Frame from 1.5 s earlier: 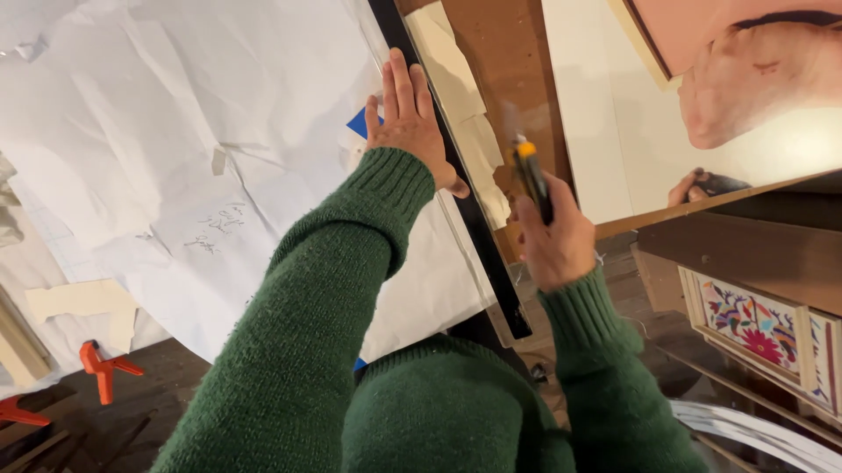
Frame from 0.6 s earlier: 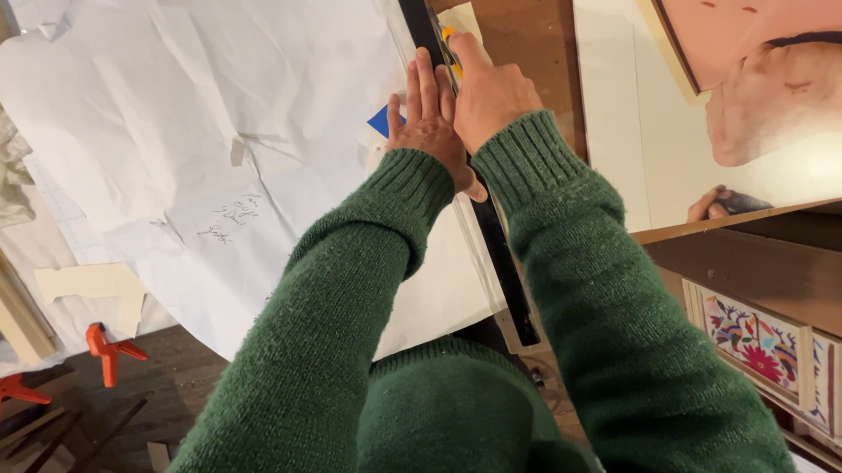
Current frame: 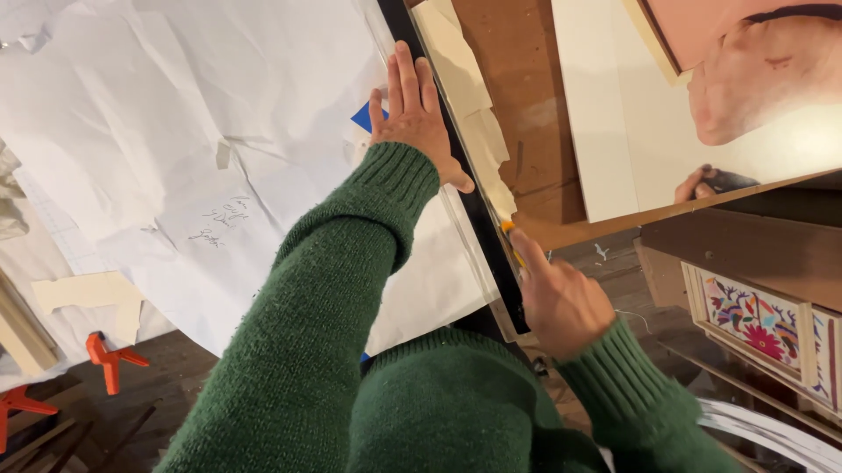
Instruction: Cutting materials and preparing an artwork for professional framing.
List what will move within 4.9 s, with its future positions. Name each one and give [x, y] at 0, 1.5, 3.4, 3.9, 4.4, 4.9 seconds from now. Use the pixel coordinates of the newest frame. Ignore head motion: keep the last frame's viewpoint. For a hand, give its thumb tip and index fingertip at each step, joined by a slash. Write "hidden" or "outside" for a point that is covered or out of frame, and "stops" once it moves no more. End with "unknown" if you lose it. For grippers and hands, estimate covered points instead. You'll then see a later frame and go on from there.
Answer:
yellow and black utility knife: [513, 240] hidden [365, 385] [380, 349] [657, 361] [587, 407]
long black straightedge: [460, 171] [458, 161] hidden hidden outside [388, 15]
narrow cream offcut strip: [468, 108] hidden [297, 435] [200, 341] [200, 341] hidden

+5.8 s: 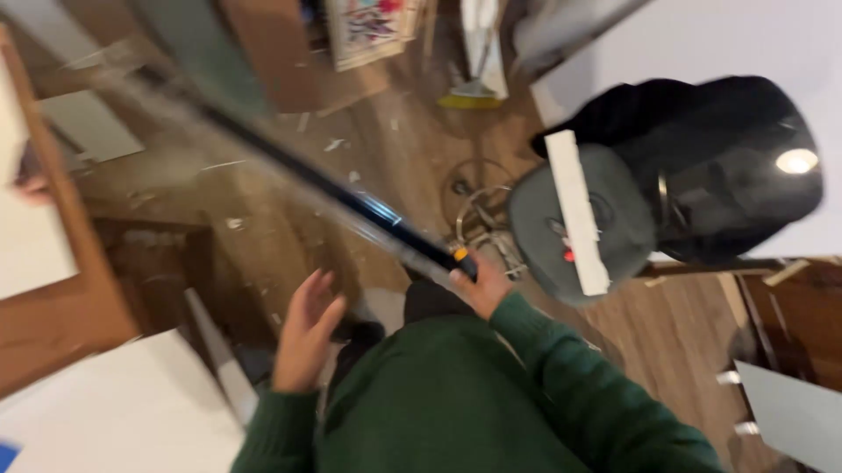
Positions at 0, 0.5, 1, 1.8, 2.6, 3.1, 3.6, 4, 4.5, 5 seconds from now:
yellow and black utility knife: [466, 263] [608, 226] [592, 198] hidden hidden hidden hidden hidden hidden hidden
long black straightedge: [303, 171] [560, 127] [573, 116] hidden hidden hidden hidden hidden hidden hidden
large white paper with blue tape: [105, 414] [105, 414] [105, 414] [105, 414] outside outside stops
photo print of a curved wire smile: hidden hidden hidden hidden outside outside [37, 361] outside outside outside
left hand: [329, 303]/[316, 274] [327, 380]/[312, 371] [355, 413]/[342, 410] outside [360, 459]/[314, 458] outside [184, 459]/[165, 467] outside outside outside
right hand: [455, 274]/[466, 252] [597, 235]/[614, 226] [585, 219]/[599, 210] [413, 223]/[416, 219] outside [132, 407]/[112, 376] [16, 138]/[28, 133] [16, 122]/[61, 161] [21, 283]/[45, 315] [49, 156]/[60, 204]

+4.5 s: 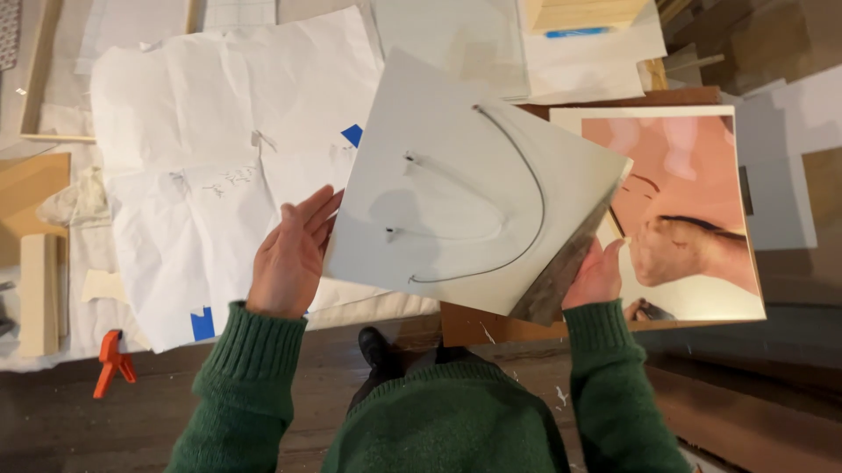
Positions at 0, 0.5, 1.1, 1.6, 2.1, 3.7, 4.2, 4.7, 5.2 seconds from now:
photo print of a curved wire smile: [467, 197] [563, 243] [707, 312] [772, 397] [760, 267] [746, 243] [530, 279] [401, 265] [159, 102]
left hand: [289, 205]/[333, 190] [458, 229]/[474, 208] [646, 258]/[658, 244] [755, 346]/[755, 331] [707, 155]/[715, 152] unknown
right hand: [626, 240]/[580, 220] [715, 298]/[659, 264] outside/[767, 364] outside/[772, 443] outside/[809, 356] outside [744, 340]/[685, 303] [585, 274]/[559, 264] [479, 272]/[430, 274]

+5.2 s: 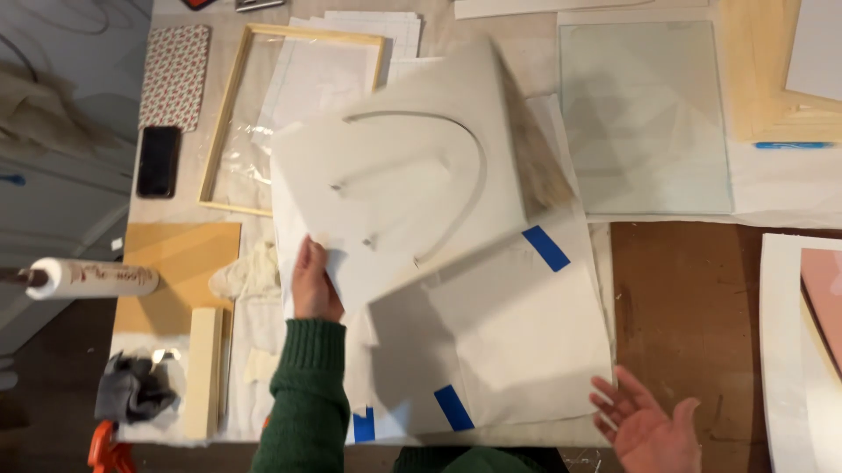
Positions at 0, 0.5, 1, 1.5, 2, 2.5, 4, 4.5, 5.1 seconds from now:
photo print of a curved wire smile: [414, 177] [338, 106] [337, 79] hidden hidden hidden hidden hidden hidden
pink photo print of a fist: [805, 348] [805, 348] [805, 348] [805, 348] [805, 348] [810, 316] outside outside outside
left hand: [319, 243]/[327, 225] [261, 176]/[271, 163] [261, 145]/[274, 132] unknown
right hand: [702, 397]/[617, 372] [645, 410]/[575, 396] [671, 436]/[601, 411] [677, 460]/[611, 435] outside outside outside outside outside

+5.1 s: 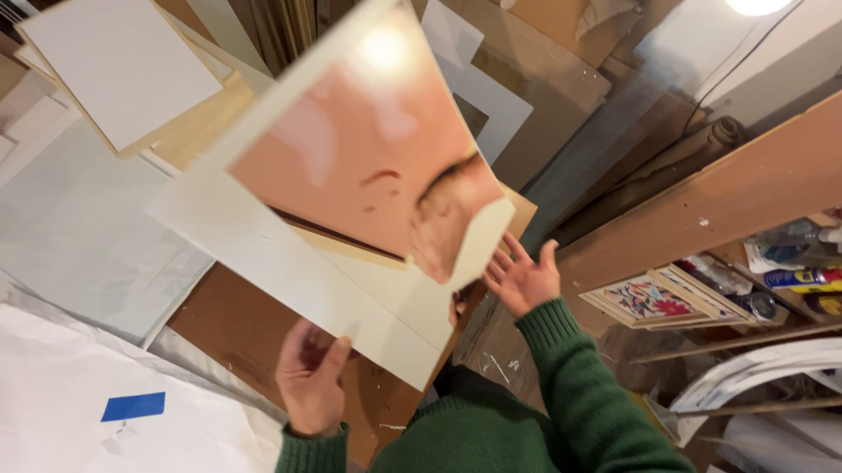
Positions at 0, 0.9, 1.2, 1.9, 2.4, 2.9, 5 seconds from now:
pink photo print of a fist: [362, 204] [436, 275] [425, 286] [424, 284] [420, 283] [401, 292] [354, 367]
left hand: [343, 343]/[321, 311] [389, 379]/[379, 340] [382, 385]/[372, 345] [377, 380]/[366, 343] [373, 380]/[362, 345] [349, 387]/[335, 351] outside
right hand: [556, 240]/[500, 232] [610, 340]/[550, 319] [591, 341]/[535, 325] [600, 342]/[545, 324] [596, 338]/[541, 321] [592, 332]/[539, 315] unknown

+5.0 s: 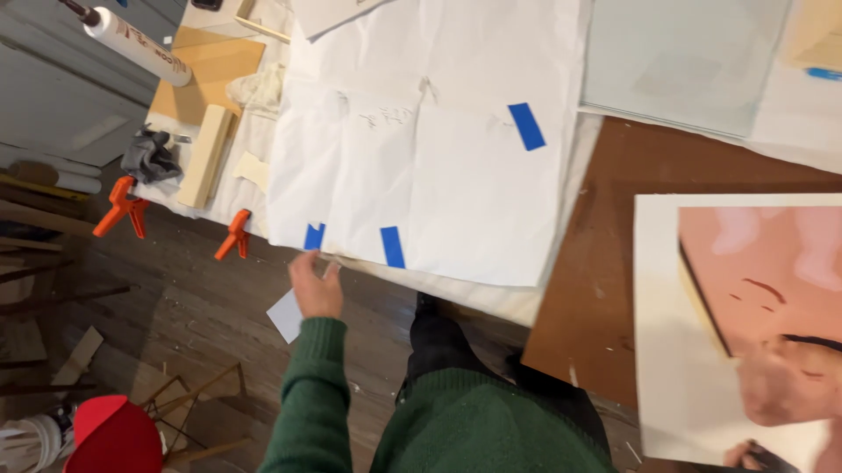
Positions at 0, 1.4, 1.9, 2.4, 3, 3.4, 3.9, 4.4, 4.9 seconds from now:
large white paper with blue tape: [424, 131] [523, 175] [428, 158] [480, 153] stops
pink photo print of a fist: [750, 328] [750, 328] [750, 328] [750, 328] [834, 280] [716, 295] [738, 324] [723, 332] [716, 309]
crossed cream paper scraps: [253, 169] [283, 228] [114, 225] [397, 200] [785, 166] [671, 269] [596, 251] [600, 310] [594, 321]
left hand: [336, 263]/[318, 252] [288, 260]/[305, 232] [194, 260]/[207, 248] unknown

